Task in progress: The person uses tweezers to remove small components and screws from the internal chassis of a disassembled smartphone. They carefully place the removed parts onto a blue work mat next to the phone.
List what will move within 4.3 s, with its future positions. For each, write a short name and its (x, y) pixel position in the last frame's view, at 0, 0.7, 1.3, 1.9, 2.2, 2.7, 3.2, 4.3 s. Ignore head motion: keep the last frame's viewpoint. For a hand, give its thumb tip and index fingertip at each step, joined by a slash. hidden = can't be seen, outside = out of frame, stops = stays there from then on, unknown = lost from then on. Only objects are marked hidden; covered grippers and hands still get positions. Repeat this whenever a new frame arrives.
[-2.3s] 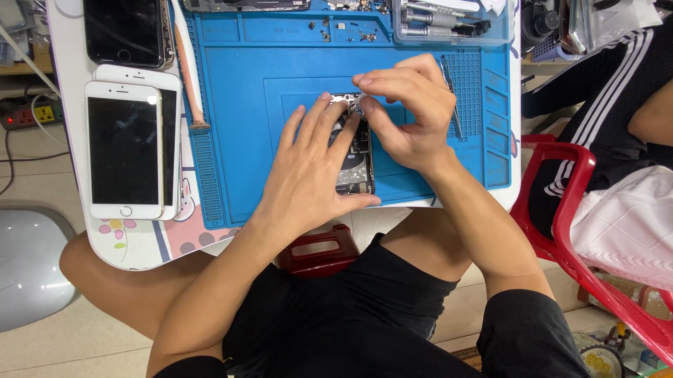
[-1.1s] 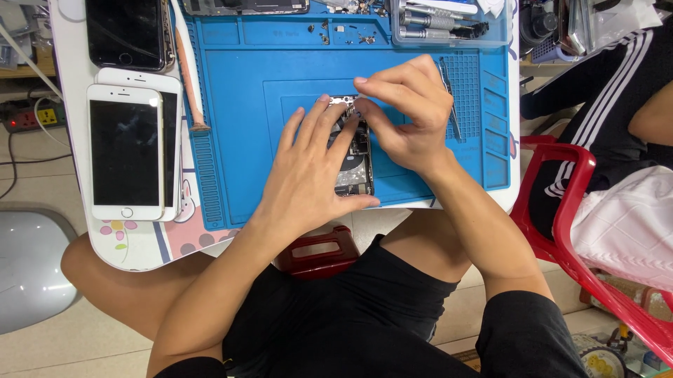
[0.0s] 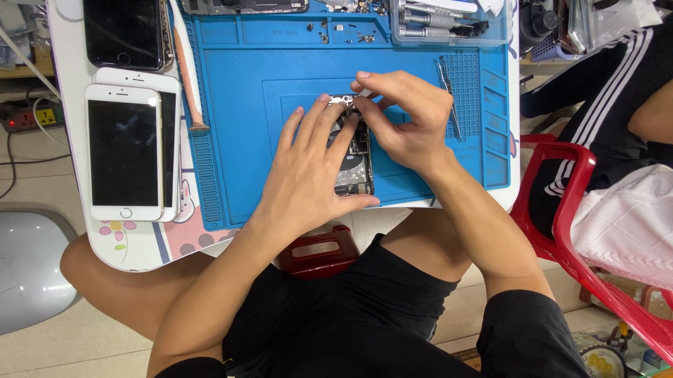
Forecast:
small white-handled screwdriver: (364, 93) (390, 91) (378, 107) (378, 110) (387, 104) (427, 62) (424, 48) (419, 48)
left hand: (380, 203)/(355, 115) (373, 164)/(350, 117) (342, 132)/(338, 129) (344, 134)/(342, 133) (344, 131)/(341, 132) (346, 154)/(341, 149) (344, 160)/(335, 155) (336, 144)/(326, 145)
right hand: (358, 93)/(359, 79) (383, 83)/(402, 65) (373, 96)/(394, 85) (370, 101)/(393, 89) (382, 93)/(403, 83) (451, 48)/(454, 61) (441, 50)/(451, 62) (431, 53)/(445, 65)

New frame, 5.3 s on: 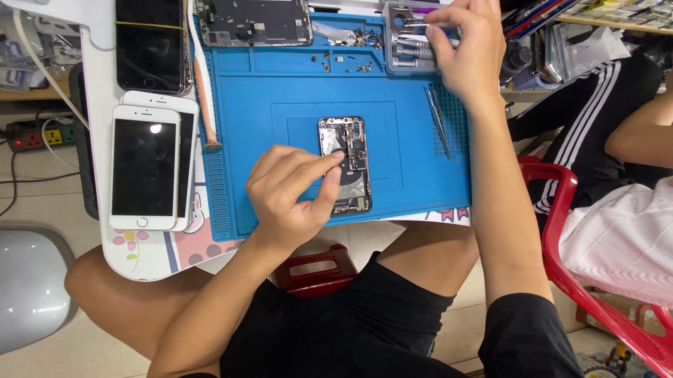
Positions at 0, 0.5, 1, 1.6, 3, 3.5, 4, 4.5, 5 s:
curved metal tweezers: (437, 120) (437, 120) (438, 93) (407, 135) (401, 131) (398, 133) (425, 102) (406, 104) (405, 104)
left hand: (335, 165)/(341, 159) (337, 162)/(344, 156) (349, 162)/(352, 158) (341, 157)/(350, 152) (343, 160)/(350, 154) (343, 163)/(352, 157) (352, 163)/(343, 141) (352, 171)/(341, 136) (354, 172)/(341, 135)
right hand: (430, 24)/(430, 21) (438, 65)/(444, 79) (436, 99)/(438, 100) (387, 131)/(392, 118) (374, 141)/(371, 146) (376, 144)/(373, 150) (408, 99)/(405, 100) (390, 102)/(383, 111) (389, 102)/(384, 108)

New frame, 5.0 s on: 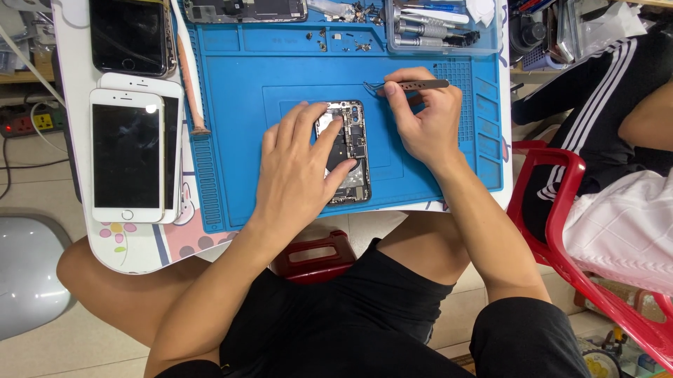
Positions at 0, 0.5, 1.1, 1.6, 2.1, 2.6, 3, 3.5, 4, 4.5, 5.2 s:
curved metal tweezers: (408, 85) (410, 85) (409, 86) (411, 86) (409, 87) (415, 88) (414, 89) (415, 88) (414, 89) (419, 81) (434, 74)
left hand: (353, 159)/(338, 119) (353, 159)/(338, 120) (353, 159)/(340, 120) (353, 159)/(339, 120) (352, 160)/(339, 120) (352, 159)/(339, 122) (352, 159)/(340, 120) (352, 159)/(340, 122) (352, 159)/(340, 122) (351, 157)/(345, 120) (352, 44)/(348, 54)
right hand: (390, 83)/(385, 90) (393, 82)/(386, 87) (392, 84)/(385, 85) (394, 83)/(388, 85) (391, 85)/(385, 86) (397, 88)/(392, 83) (396, 88)/(392, 85) (398, 87)/(393, 84) (397, 88)/(391, 85) (402, 80)/(396, 80) (412, 75)/(409, 73)

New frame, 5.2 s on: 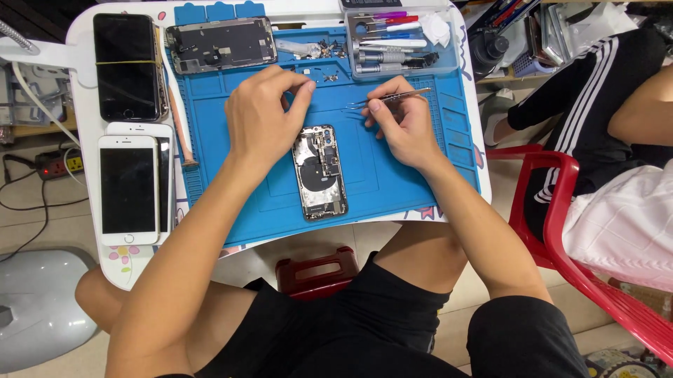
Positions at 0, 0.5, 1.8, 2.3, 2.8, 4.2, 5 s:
left hand: (310, 81)/(310, 89) (310, 91)/(308, 96) (311, 99)/(311, 98) stops

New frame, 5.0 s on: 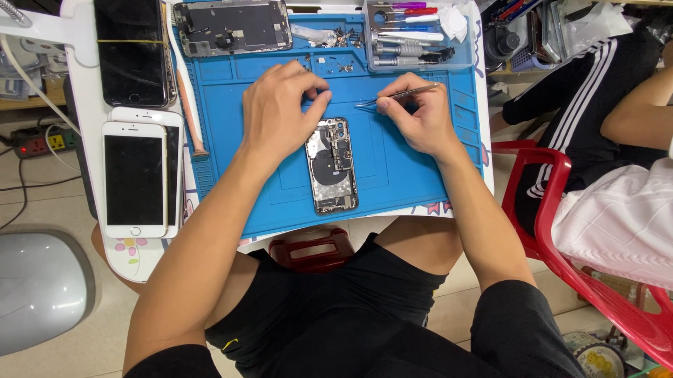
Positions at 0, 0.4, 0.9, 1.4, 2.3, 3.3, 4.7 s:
curved metal tweezers: (397, 96) (389, 92) (390, 93) (392, 99) (379, 136) (371, 144) (372, 136)
right hand: (379, 98)/(380, 99) (370, 93)/(371, 96) (370, 95)/(371, 96) (375, 99)/(376, 99) (351, 132)/(356, 132) (344, 137)/(349, 135) (347, 133)/(349, 133)

